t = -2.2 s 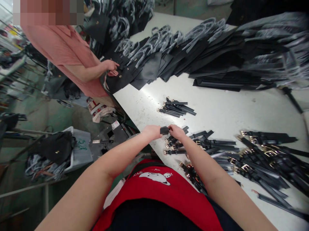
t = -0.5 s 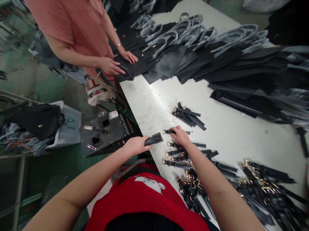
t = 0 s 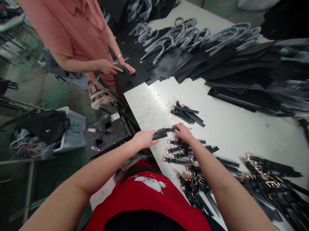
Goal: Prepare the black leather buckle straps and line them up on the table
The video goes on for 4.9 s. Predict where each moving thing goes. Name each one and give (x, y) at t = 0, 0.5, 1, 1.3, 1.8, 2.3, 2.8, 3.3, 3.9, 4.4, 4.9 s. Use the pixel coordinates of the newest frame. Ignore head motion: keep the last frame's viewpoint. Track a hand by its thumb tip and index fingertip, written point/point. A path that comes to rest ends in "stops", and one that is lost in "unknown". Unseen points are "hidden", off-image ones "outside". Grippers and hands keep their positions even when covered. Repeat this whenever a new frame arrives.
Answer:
black flat nozzle tool: (160, 134) (172, 130) (166, 129) (157, 132) (164, 129) (151, 141) (168, 135) (166, 135) (152, 131) (148, 134) (157, 130)
black leather buckle strap: (178, 130) (182, 130) (182, 129) (177, 130) (180, 129) (177, 134) (182, 135) (180, 134) (179, 139) stops
left hand: (159, 141)/(156, 135) (169, 134)/(165, 130) (164, 134)/(160, 130) (155, 137)/(152, 132) (162, 134)/(159, 130) (149, 148)/(147, 142) (168, 140)/(163, 136) (166, 140)/(161, 135) (150, 137)/(149, 131) (146, 141)/(145, 135) (155, 137)/(152, 133)
right hand: (175, 131)/(173, 128) (177, 129)/(176, 127) (178, 129)/(176, 127) (175, 129)/(175, 127) (176, 129)/(175, 127) (175, 135)/(176, 132) (178, 133)/(177, 132) (179, 131)/(178, 132) (181, 125)/(180, 123) (174, 130)/(172, 126) (172, 128)/(171, 126)

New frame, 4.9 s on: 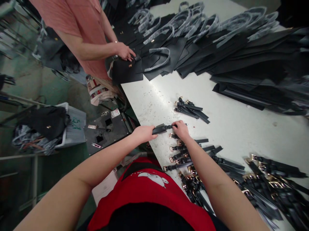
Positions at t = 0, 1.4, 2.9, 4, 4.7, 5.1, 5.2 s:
black flat nozzle tool: (159, 130) (159, 129) (149, 139) (169, 130) (168, 129) (151, 131) (149, 132)
black leather buckle strap: (177, 126) (177, 126) (174, 132) (181, 130) (180, 129) (176, 131) (175, 130)
left hand: (157, 136)/(153, 132) (157, 135)/(154, 131) (146, 147)/(145, 140) (166, 135)/(162, 131) (167, 133)/(162, 129) (149, 137)/(145, 131) (147, 139)/(145, 133)
right hand: (174, 127)/(173, 125) (175, 126)/(173, 125) (171, 133)/(170, 129) (175, 130)/(173, 127) (176, 130)/(174, 127) (173, 133)/(172, 128) (173, 132)/(171, 129)

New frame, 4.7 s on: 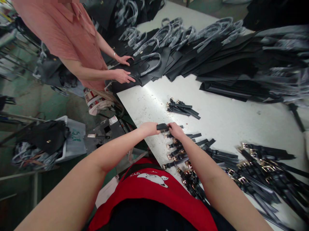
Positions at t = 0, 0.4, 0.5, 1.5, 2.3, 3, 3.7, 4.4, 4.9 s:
black flat nozzle tool: (161, 127) (145, 131) (144, 132) (147, 135) (153, 131) (145, 139) (146, 141) (159, 135) (167, 128)
left hand: (160, 131)/(156, 128) (143, 137)/(141, 132) (142, 138)/(140, 134) (145, 141)/(143, 136) (152, 137)/(149, 133) (144, 146)/(142, 139) (144, 149)/(142, 141) (158, 141)/(155, 136) (165, 133)/(161, 130)

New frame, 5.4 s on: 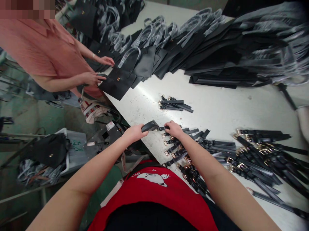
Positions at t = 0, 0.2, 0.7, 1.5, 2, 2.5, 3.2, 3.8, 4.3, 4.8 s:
black flat nozzle tool: (150, 126) (144, 133) (144, 142) (162, 135) (150, 132) (139, 133) (142, 129) (154, 124) (142, 127) (137, 135)
black leather buckle strap: (170, 128) (173, 130) (172, 131) (174, 131) (172, 129) (180, 131) (171, 122) (171, 123) (169, 125) (166, 127)
left hand: (148, 133)/(145, 129) (143, 141)/(140, 135) (142, 151)/(140, 144) (159, 140)/(156, 137) (150, 139)/(145, 135) (136, 141)/(134, 132) (140, 137)/(139, 131) (152, 130)/(151, 126) (141, 134)/(139, 128) (136, 143)/(134, 137)
right hand: (166, 130)/(166, 127) (167, 132)/(167, 130) (167, 134)/(166, 131) (169, 132)/(167, 129) (169, 131)/(167, 129) (180, 129)/(178, 128) (165, 122)/(164, 119) (168, 123)/(164, 120) (163, 125)/(165, 122) (161, 129)/(157, 123)

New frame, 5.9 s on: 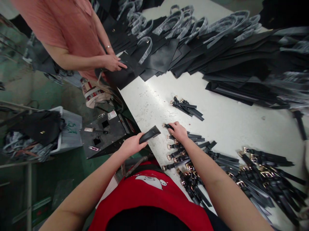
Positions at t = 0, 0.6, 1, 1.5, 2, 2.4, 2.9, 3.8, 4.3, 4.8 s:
black flat nozzle tool: (150, 134) (155, 133) (166, 126) (171, 126) (151, 133) (158, 132) (172, 128) (163, 125) (149, 123) (149, 127)
left hand: (146, 143)/(145, 135) (152, 142)/(150, 135) (165, 131)/(163, 127) (167, 131)/(165, 127) (147, 141)/(146, 133) (157, 138)/(154, 133) (167, 132)/(165, 128) (160, 130)/(157, 126) (146, 130)/(146, 125) (146, 134)/(145, 128)
right hand: (169, 129)/(169, 124) (174, 128)/(173, 125) (176, 127)/(175, 126) (178, 127)/(175, 125) (172, 130)/(172, 127) (174, 128)/(174, 127) (177, 128)/(175, 126) (178, 129)/(175, 128) (177, 104)/(178, 100) (179, 107)/(179, 104)

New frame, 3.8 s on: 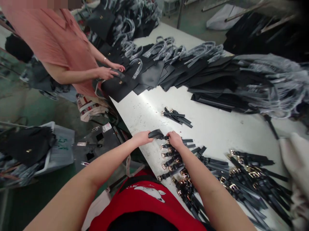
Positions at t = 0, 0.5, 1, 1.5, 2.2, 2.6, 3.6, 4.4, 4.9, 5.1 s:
black flat nozzle tool: (155, 134) (142, 133) (142, 137) (141, 140) (155, 128) (157, 127) (163, 126) (147, 135) (163, 128) (161, 126)
black leather buckle strap: hidden (172, 116) (172, 116) (170, 119) (171, 128) (172, 128) (174, 128) (171, 130) (175, 130) (174, 129)
left hand: (153, 139)/(151, 136) (140, 140)/(140, 135) (140, 143)/(139, 138) (139, 147)/(139, 140) (154, 133)/(152, 130) (157, 132)/(155, 129) (162, 131)/(159, 128) (143, 141)/(143, 136) (160, 133)/(158, 130) (160, 131)/(158, 128)
right hand: (171, 137)/(168, 136) (168, 114)/(169, 111) (170, 117)/(170, 114) (166, 120)/(165, 117) (168, 129)/(167, 127) (169, 130)/(166, 125) (171, 129)/(168, 126) (167, 133)/(168, 130) (171, 129)/(170, 128) (172, 129)/(170, 128)

